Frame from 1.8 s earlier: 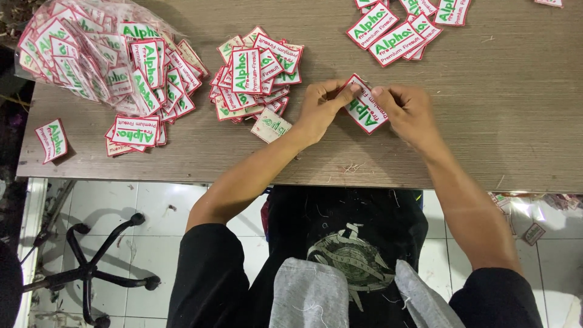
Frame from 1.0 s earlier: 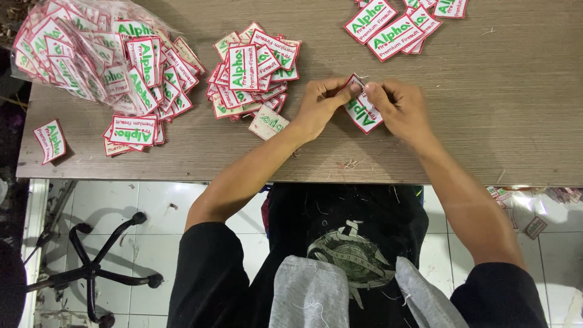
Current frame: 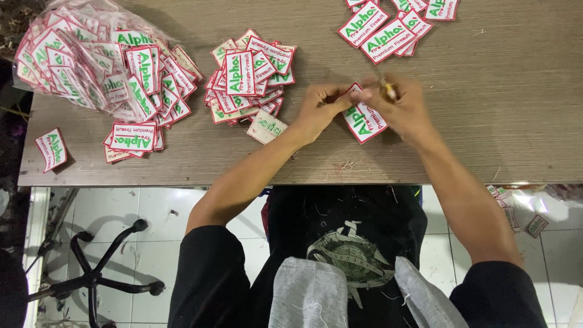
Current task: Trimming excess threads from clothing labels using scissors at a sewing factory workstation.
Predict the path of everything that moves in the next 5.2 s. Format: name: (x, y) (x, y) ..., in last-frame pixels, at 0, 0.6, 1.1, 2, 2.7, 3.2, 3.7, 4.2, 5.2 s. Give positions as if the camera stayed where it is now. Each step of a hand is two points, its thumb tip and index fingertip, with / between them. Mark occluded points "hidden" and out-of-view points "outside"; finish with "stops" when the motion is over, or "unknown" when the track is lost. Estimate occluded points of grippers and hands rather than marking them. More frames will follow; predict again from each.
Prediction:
red-bordered white Alpha label: (363, 115) (352, 90) (346, 85) (349, 89) (349, 91) (348, 90) (350, 89) (345, 123) (348, 135)
yellow-handled thread snips: (389, 89) (393, 83) (392, 79) (390, 83) (388, 83) (383, 85) (399, 81) (403, 134) (408, 172)
left hand: (363, 93)/(363, 90) (359, 87)/(357, 84) (353, 81)/(350, 81) (358, 86)/(355, 85) (356, 85)/(356, 79) (354, 86)/(355, 82) (356, 83)/(354, 83) (343, 122)/(335, 136) (353, 143)/(353, 145)
right hand: (354, 92)/(365, 96) (381, 76)/(381, 71) (377, 83)/(393, 76) (373, 85)/(390, 77) (371, 92)/(391, 77) (366, 91)/(389, 77) (385, 82)/(396, 76) (359, 150)/(368, 135) (391, 175)/(404, 165)

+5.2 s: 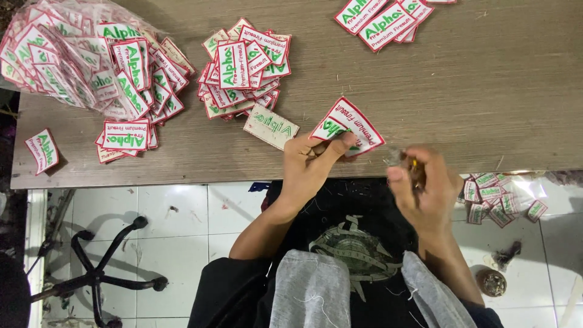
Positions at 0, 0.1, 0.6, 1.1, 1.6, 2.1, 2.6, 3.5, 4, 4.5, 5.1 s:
red-bordered white Alpha label: (347, 128) (348, 127) (356, 133) (356, 141) (349, 143) (354, 142) (366, 140) (375, 147) (380, 154) (380, 158) (378, 167)
yellow-handled thread snips: (410, 165) (402, 169) (408, 173) (420, 171) (415, 176) (408, 179) (417, 175) (416, 194) (434, 179) (443, 167) (435, 170)
left hand: (353, 136)/(353, 139) (354, 138)/(352, 137) (373, 159)/(365, 149) (367, 161)/(365, 162) (366, 166)/(363, 168) (369, 169)/(364, 168) (367, 169)/(367, 170) (367, 173)/(362, 180) (371, 175)/(363, 188) (368, 179)/(373, 178) (375, 176)/(346, 191)
right hand: (392, 168)/(405, 157) (380, 167)/(403, 154) (388, 167)/(408, 159) (399, 171)/(427, 166) (401, 178)/(414, 171) (393, 181)/(410, 179) (406, 174)/(422, 160) (400, 193)/(421, 188) (408, 219)/(422, 169) (404, 166)/(409, 156) (395, 165)/(398, 170)

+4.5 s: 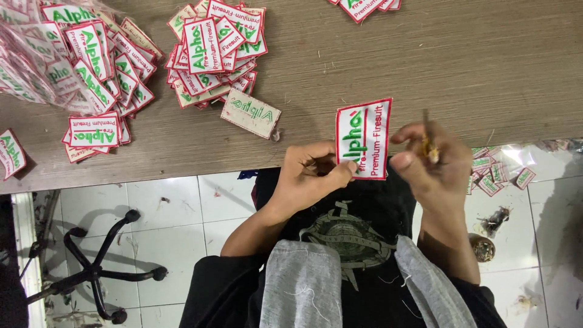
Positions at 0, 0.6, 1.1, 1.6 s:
yellow-handled thread snips: (430, 146) (422, 149) (408, 158) (403, 160)
left hand: (352, 163)/(358, 161) (359, 159)/(329, 177) stops
right hand: (389, 147)/(395, 136) (380, 146)/(384, 151) (398, 164)/(414, 145) (394, 158)/(409, 149)

